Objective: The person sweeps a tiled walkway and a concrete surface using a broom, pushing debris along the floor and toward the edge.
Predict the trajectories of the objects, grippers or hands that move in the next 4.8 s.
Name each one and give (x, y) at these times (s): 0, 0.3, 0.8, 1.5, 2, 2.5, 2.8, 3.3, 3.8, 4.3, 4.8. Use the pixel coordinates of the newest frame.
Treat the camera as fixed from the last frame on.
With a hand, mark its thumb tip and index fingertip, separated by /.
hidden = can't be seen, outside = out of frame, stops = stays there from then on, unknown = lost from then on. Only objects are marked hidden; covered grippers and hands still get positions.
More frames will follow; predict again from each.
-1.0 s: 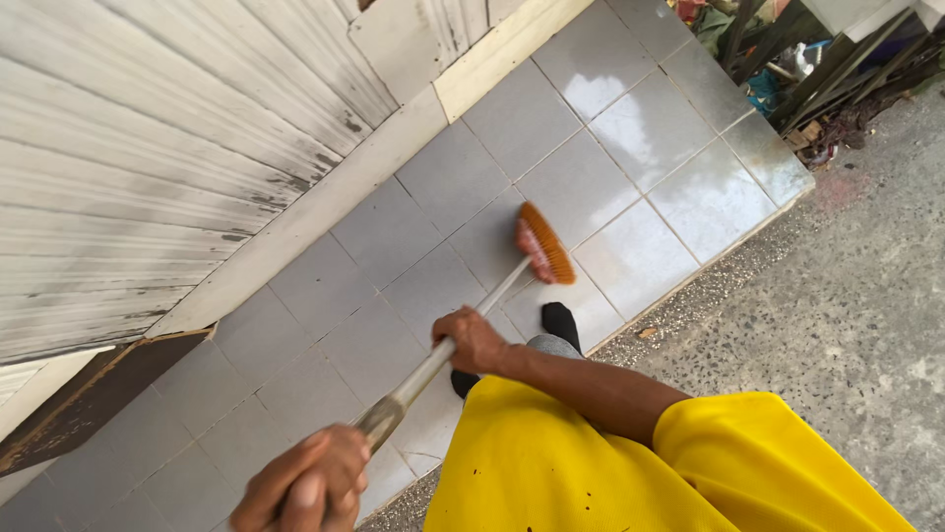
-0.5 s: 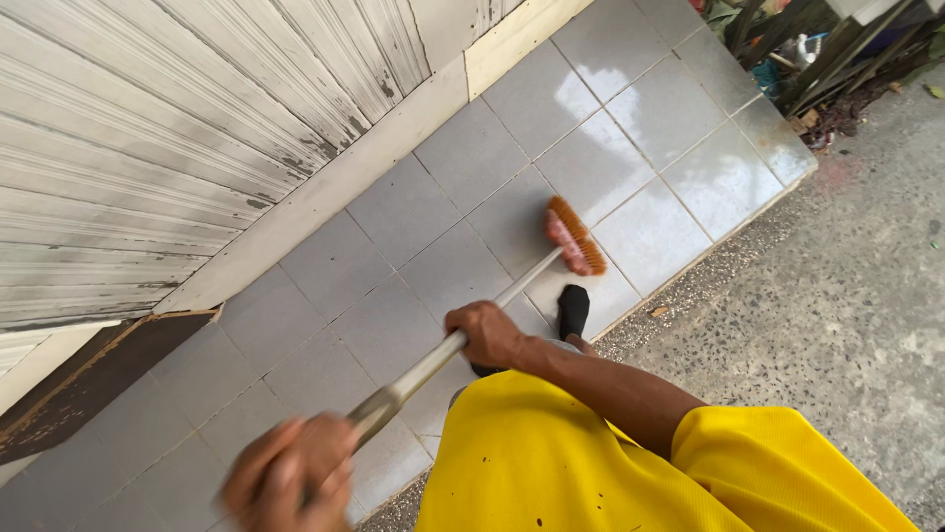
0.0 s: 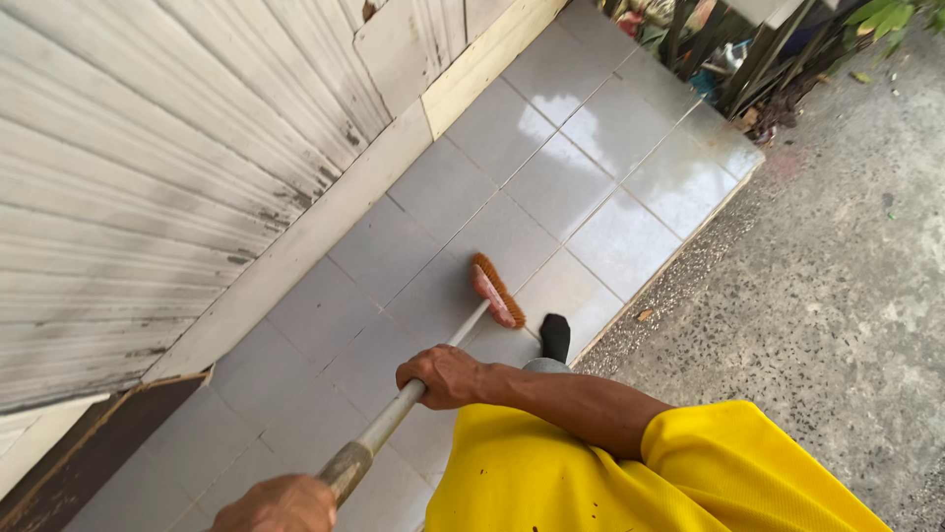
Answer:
long-handled broom with orange bristles: (450, 344) (557, 267) (581, 247) (716, 143) (805, 79) (818, 120) (785, 177) (604, 292) (463, 398) (533, 389) (535, 410)
left hand: (288, 517)/(303, 522) (433, 368)/(442, 346) (532, 330)/(539, 301) (697, 152)/(738, 118) (798, 122)/(821, 106) (843, 166)/(862, 141) (797, 224)/(825, 206) (543, 368)/(566, 346) outside/(288, 515) (416, 484)/(429, 454) (360, 528)/(360, 506)
right hand: (416, 395)/(408, 389) (512, 308)/(505, 303) (503, 307)/(501, 298) (605, 204)/(609, 203) (716, 136)/(721, 130) (736, 169)/(740, 164) (698, 218)/(702, 216) (548, 306)/(555, 302) (408, 398)/(417, 393) (481, 384)/(485, 380) (479, 413)/(472, 405)

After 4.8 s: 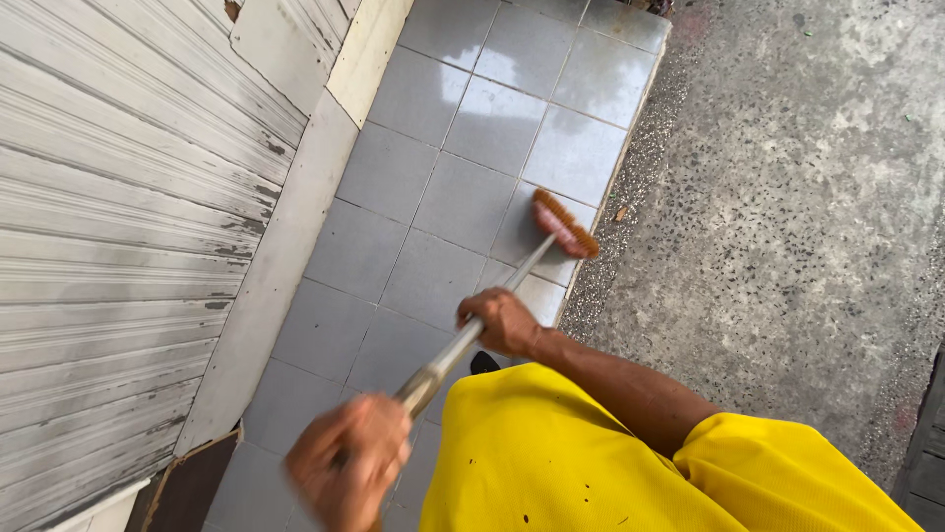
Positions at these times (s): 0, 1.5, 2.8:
long-handled broom with orange bristles: (509, 287) (400, 295) (423, 109)
left hand: (369, 421)/(357, 395) (282, 479)/(283, 508) (338, 158)/(334, 139)
right hand: (474, 328)/(465, 323) (394, 364)/(382, 359) (430, 175)/(426, 173)

